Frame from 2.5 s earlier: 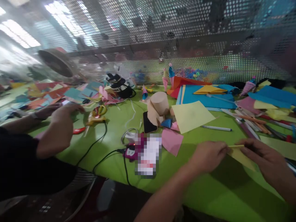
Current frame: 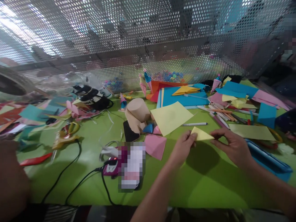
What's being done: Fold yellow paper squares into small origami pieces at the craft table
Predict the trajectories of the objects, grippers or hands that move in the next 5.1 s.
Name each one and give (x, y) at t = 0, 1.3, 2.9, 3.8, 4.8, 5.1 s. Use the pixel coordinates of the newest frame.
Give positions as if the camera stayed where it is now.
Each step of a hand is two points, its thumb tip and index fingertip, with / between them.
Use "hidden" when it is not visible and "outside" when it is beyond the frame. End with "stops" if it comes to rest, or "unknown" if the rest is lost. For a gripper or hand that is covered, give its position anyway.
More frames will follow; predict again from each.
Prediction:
small folded yellow paper: (200, 134) (204, 129) (207, 116) stops
large yellow paper sheet: (171, 117) (171, 117) (174, 117) (210, 155) (202, 156) (203, 157)
left hand: (196, 133)/(194, 141) (187, 130)/(189, 137) (162, 125)/(155, 114) (197, 195)/(204, 179) (202, 167)/(200, 176) (198, 159)/(198, 160)
right hand: (211, 140)/(210, 135) (214, 133)/(216, 139) (212, 128)/(210, 116) (234, 176)/(227, 177) (242, 173)/(235, 163) (245, 173)/(238, 163)

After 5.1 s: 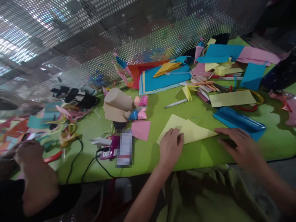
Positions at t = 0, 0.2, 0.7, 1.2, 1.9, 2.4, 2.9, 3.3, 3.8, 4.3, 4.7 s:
large yellow paper sheet: (186, 131) (185, 130) (185, 130) (185, 131) (184, 131) (183, 133) (184, 132) (183, 133) (184, 132) (183, 133) (180, 130)
left hand: (179, 134)/(180, 135) (179, 135)/(179, 137) (178, 135)/(179, 137) (178, 135)/(178, 136) (179, 135)/(185, 131) (198, 158)/(200, 139) (198, 159)/(195, 141) (200, 158)/(201, 138) (189, 162)/(189, 141) (169, 163)/(170, 147) (172, 156)/(170, 140)
right hand: (220, 139)/(215, 131) (220, 140)/(214, 134) (219, 142)/(213, 134) (219, 144)/(212, 134) (218, 143)/(212, 135) (218, 143)/(211, 135) (204, 155)/(193, 143) (214, 155)/(206, 139) (218, 157)/(210, 139) (219, 157)/(210, 141) (214, 159)/(203, 146)

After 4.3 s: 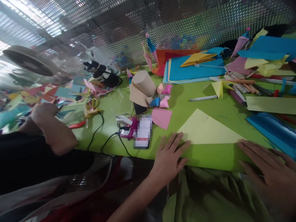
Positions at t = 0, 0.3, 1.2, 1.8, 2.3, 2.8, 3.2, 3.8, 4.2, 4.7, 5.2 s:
large yellow paper sheet: (206, 130) (205, 126) (212, 134) (213, 135) (211, 135) (212, 137) (213, 139) (214, 141) (214, 141) (216, 141) (212, 137)
left hand: (186, 157)/(190, 141) (192, 150)/(192, 134) (197, 131)/(197, 108) (194, 130)/(193, 118) (185, 128)/(185, 123) (185, 127)/(185, 128) (182, 130)/(187, 130) (181, 133)/(188, 132) (196, 142)/(197, 127) (213, 153)/(199, 128) (206, 148)/(198, 132)
right hand: (245, 165)/(241, 145) (238, 164)/(232, 148) (211, 129)/(209, 116) (215, 124)/(215, 116) (214, 125)/(219, 124) (215, 124)/(217, 124) (223, 127)/(218, 126) (227, 129)/(217, 128) (235, 133)/(216, 129) (237, 135)/(216, 129) (198, 149)/(193, 132)

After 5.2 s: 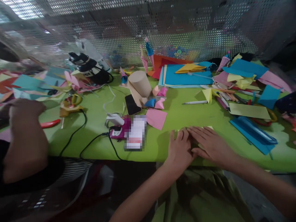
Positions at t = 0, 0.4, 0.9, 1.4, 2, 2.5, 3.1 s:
large yellow paper sheet: (203, 137) (201, 139) (203, 139) (202, 137) (210, 136) (209, 134) (206, 130)
blue utility knife: (257, 130) (257, 130) (257, 130) (257, 130) (257, 130) (251, 131) (250, 129)
left hand: (198, 147)/(191, 133) (198, 147)/(190, 130) (186, 143)/(181, 131) (211, 168)/(209, 152) (206, 152)/(205, 134) (198, 144)/(206, 135) (215, 156)/(205, 132)
right hand: (192, 148)/(187, 132) (207, 144)/(201, 130) (209, 144)/(207, 131) (211, 134)/(208, 134) (219, 138)/(216, 130) (244, 135)/(240, 132) (252, 133)/(251, 127)

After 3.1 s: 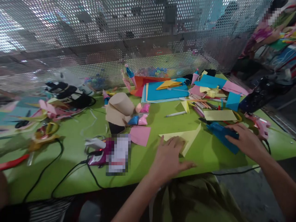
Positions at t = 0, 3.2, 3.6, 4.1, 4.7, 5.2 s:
large yellow paper sheet: (186, 139) hidden (180, 139) stops
blue utility knife: (224, 131) (232, 153) (228, 155) (222, 157) (221, 158) (211, 160)
right hand: (225, 134)/(225, 128) (239, 160)/(230, 148) (235, 163)/(225, 149) (230, 166)/(220, 152) (229, 166)/(219, 152) (218, 169)/(209, 155)

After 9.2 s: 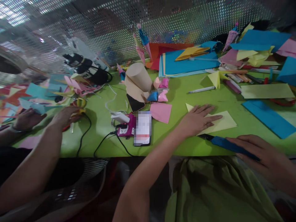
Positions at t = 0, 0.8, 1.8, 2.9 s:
large yellow paper sheet: (209, 120) (201, 118) (212, 86) (211, 82)
blue utility knife: (230, 146) (273, 110) outside outside
yellow paper offcut strip: hidden (211, 123) (237, 144) (228, 143)
left hand: (213, 124)/(221, 116) (203, 123)/(208, 110) (212, 82)/(207, 88) (200, 84)/(203, 88)
right hand: (238, 153)/(227, 140) (277, 113)/(272, 102) (270, 149)/(250, 142) (222, 100)/(219, 103)

